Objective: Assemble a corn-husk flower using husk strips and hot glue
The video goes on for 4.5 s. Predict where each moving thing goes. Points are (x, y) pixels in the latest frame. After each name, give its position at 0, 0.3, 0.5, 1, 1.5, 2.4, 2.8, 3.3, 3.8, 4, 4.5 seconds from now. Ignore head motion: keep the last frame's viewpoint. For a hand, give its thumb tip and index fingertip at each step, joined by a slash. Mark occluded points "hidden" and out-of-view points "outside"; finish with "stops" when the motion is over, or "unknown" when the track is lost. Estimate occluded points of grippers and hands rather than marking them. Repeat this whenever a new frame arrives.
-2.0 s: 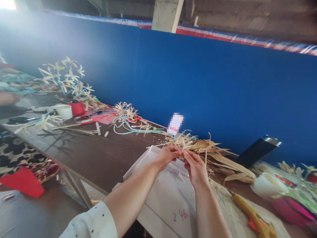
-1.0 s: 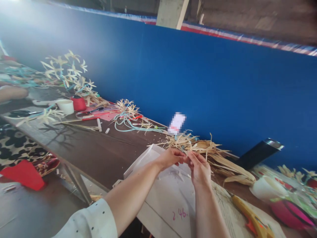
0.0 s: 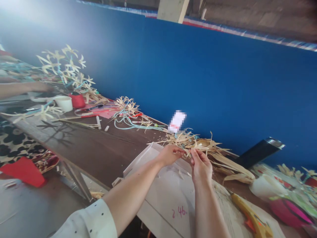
small corn-husk flower: (191, 150) (191, 150) (190, 150) (188, 149) (187, 150) (184, 147) stops
left hand: (185, 153)/(185, 153) (188, 153)/(187, 156) (188, 156)/(186, 157) (187, 153)/(184, 154) (187, 155)/(185, 155) (184, 151)/(183, 148) (185, 150)/(184, 149) (185, 150)/(182, 152) (186, 149)/(184, 151) (186, 149)/(184, 151) (185, 148)/(183, 147)
right hand: (193, 150)/(193, 149) (191, 150)/(191, 149) (191, 150)/(190, 150) (190, 150)/(189, 148) (187, 150)/(187, 150) (183, 151)/(182, 151) stops

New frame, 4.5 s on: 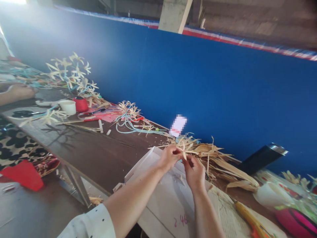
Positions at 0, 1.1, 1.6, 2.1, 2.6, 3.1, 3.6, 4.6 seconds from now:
small corn-husk flower: (184, 152) (185, 150) (204, 151) (208, 151) (204, 152) (197, 152) (198, 152) (186, 150)
left hand: (187, 154)/(185, 152) (186, 153)/(185, 153) (183, 175)/(183, 175) (181, 168)/(180, 168) (181, 152)/(178, 152) (181, 153)/(179, 153) (183, 160)/(181, 161) (186, 153)/(185, 153)
right hand: (184, 157)/(183, 156) (183, 157)/(183, 156) (197, 154)/(199, 155) (199, 155)/(201, 156) (197, 155)/(199, 156) (194, 156)/(195, 155) (193, 156)/(193, 155) (183, 156)/(183, 155)

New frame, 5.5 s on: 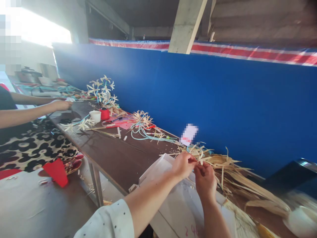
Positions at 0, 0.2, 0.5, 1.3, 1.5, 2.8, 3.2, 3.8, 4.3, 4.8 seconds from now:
small corn-husk flower: (201, 158) (200, 158) (197, 151) hidden hidden hidden hidden hidden hidden hidden
left hand: (198, 162)/(196, 162) (197, 161)/(195, 162) (192, 154)/(190, 156) (152, 133)/(150, 135) (152, 135)/(149, 136) (149, 135)/(147, 137) (145, 131)/(144, 134) (147, 128)/(144, 130) (146, 128)/(147, 135) (148, 129)/(147, 131)

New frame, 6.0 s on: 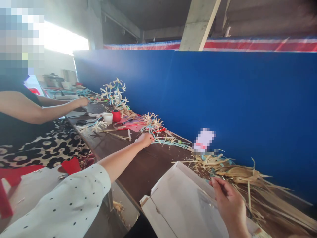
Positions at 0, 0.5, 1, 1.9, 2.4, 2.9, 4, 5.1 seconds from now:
left hand: (154, 141)/(153, 141) (162, 141)/(160, 141) (161, 135)/(161, 137) (224, 173)/(225, 172) (214, 179)/(212, 169) (213, 182)/(206, 168) (209, 178)/(200, 167) (207, 182)/(201, 170)
right hand: (213, 180)/(212, 179) (212, 180)/(211, 179) (213, 180)/(212, 179) (221, 187)/(214, 181) (221, 181)/(214, 176) (216, 181)/(214, 182) (214, 180)/(210, 176) (211, 182)/(207, 181)

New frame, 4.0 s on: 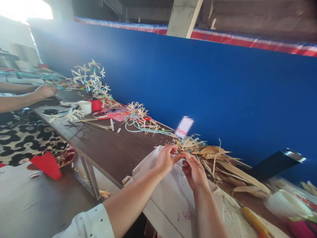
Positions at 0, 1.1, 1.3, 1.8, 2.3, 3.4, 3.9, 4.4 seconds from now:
left hand: (183, 156)/(178, 148) (183, 159)/(178, 151) (182, 157)/(178, 151) (181, 158)/(178, 150) (182, 158)/(178, 150) (187, 163)/(185, 157) (178, 146)/(178, 149) (170, 139)/(181, 146)
right hand: (187, 156)/(185, 154) (185, 158)/(183, 158) (185, 158)/(182, 156) (184, 157)/(182, 157) (185, 158)/(183, 157) (188, 161)/(187, 163) (196, 158)/(194, 159) (189, 157)/(188, 154)

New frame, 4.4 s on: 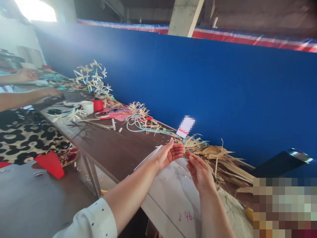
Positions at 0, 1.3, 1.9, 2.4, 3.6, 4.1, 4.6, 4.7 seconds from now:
left hand: (172, 138)/(182, 146) (183, 152)/(190, 148) (183, 153)/(192, 149) (177, 144)/(187, 144) (173, 144)/(174, 148) stops
right hand: (190, 157)/(189, 153) (191, 156)/(191, 155) (194, 157)/(194, 156) (201, 156)/(202, 157) (245, 154)/(243, 155) unknown

